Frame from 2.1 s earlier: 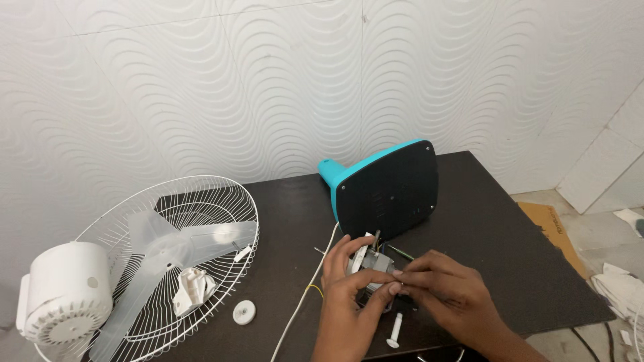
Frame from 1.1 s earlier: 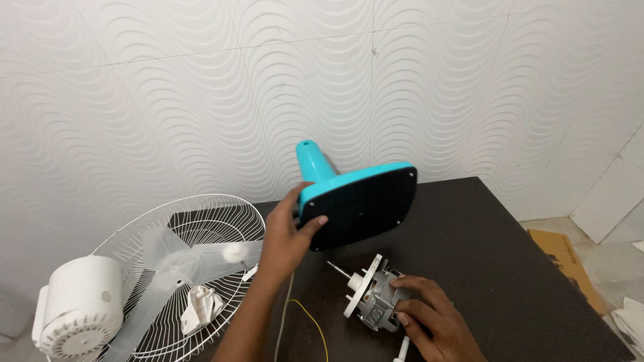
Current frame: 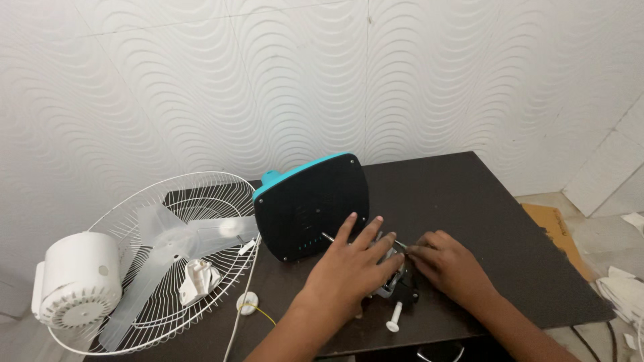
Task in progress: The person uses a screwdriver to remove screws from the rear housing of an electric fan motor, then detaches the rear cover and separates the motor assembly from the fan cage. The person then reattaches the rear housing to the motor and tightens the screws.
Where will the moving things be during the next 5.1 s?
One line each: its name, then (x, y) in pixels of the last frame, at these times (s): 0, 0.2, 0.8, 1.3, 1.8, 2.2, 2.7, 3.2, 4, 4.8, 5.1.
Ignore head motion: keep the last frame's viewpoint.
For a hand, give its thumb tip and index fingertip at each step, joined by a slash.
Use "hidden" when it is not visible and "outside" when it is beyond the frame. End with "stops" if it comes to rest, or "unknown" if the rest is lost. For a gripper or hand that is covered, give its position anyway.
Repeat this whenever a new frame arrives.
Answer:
metal fan motor assembly: (387, 277) (380, 279) (427, 265) (419, 227) (421, 226) (417, 226) stops
green screwdriver: (406, 248) (431, 245) (478, 241) (477, 239) (466, 233) (476, 239) stops
left hand: (367, 297)/(401, 254) (386, 282)/(405, 269) (435, 297)/(446, 244) (433, 248)/(423, 198) (422, 257)/(428, 211) (421, 251)/(414, 205) (419, 255)/(413, 208) (417, 238)/(418, 208) (424, 239)/(419, 208) stops
right hand: (415, 263)/(408, 250) (434, 256)/(432, 247) (471, 246)/(471, 236) (469, 241)/(470, 233) (459, 245)/(457, 234) (466, 235)/(465, 224) (442, 234)/(440, 222) (432, 240)/(429, 227) (431, 234)/(433, 225) stops

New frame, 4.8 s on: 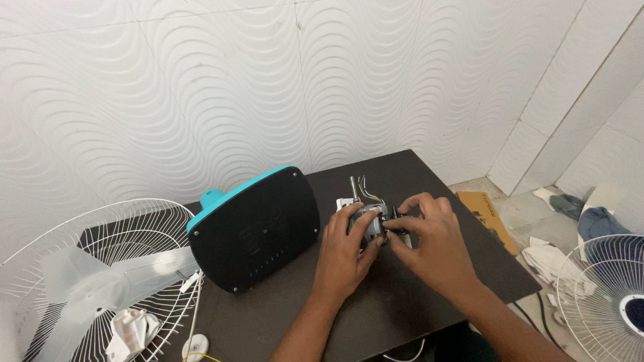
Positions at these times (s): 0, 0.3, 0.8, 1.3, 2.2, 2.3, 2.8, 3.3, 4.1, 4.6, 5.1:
green screwdriver: (433, 235) (433, 235) (433, 235) (433, 235) (433, 235) (433, 238) (447, 219) (409, 246) (403, 244) (402, 241) (411, 241)
left hand: (383, 240)/(376, 211) (383, 241)/(376, 211) (381, 239)/(372, 209) (382, 241)/(374, 210) (375, 238)/(373, 211) (371, 235)/(374, 210) stops
right hand: (391, 239)/(390, 225) (391, 238)/(393, 226) (388, 236)/(390, 220) (388, 232)/(390, 226) (435, 217)/(440, 203) (430, 241)/(442, 221) (446, 225)/(446, 212) (422, 266)/(413, 248) (416, 259)/(406, 244) (407, 245)/(413, 231) (402, 246)/(416, 238)

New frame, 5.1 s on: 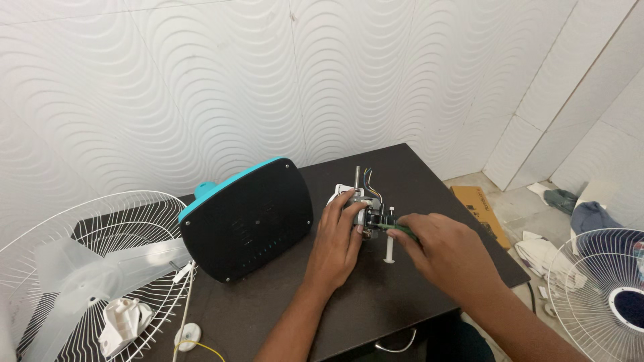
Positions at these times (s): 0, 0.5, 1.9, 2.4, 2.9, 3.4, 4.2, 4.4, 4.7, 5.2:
green screwdriver: (399, 229) (393, 224) (393, 224) (387, 225) (386, 226) (383, 227) (382, 226) stops
right hand: (392, 235)/(405, 227) (391, 230)/(415, 231) (392, 235)/(402, 221) (390, 234)/(411, 230) (384, 236)/(397, 225) (386, 240)/(392, 229) (384, 239)/(389, 228) (380, 231)/(398, 229) (380, 232)/(388, 225) (390, 237)/(386, 228)

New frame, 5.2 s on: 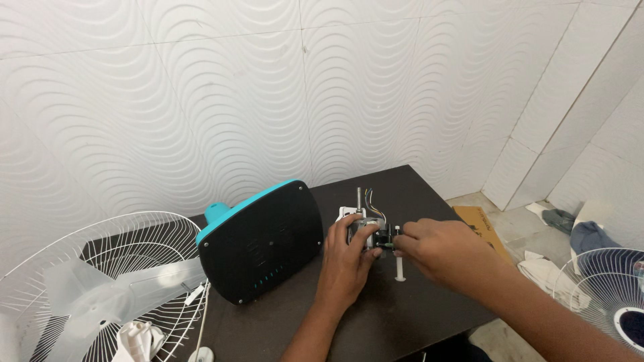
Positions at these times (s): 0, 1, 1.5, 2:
green screwdriver: (392, 245) (409, 247) (398, 234) (392, 232)
right hand: (404, 255)/(400, 247) (397, 251)/(400, 247) (404, 244)/(400, 229) (413, 241)/(396, 225)

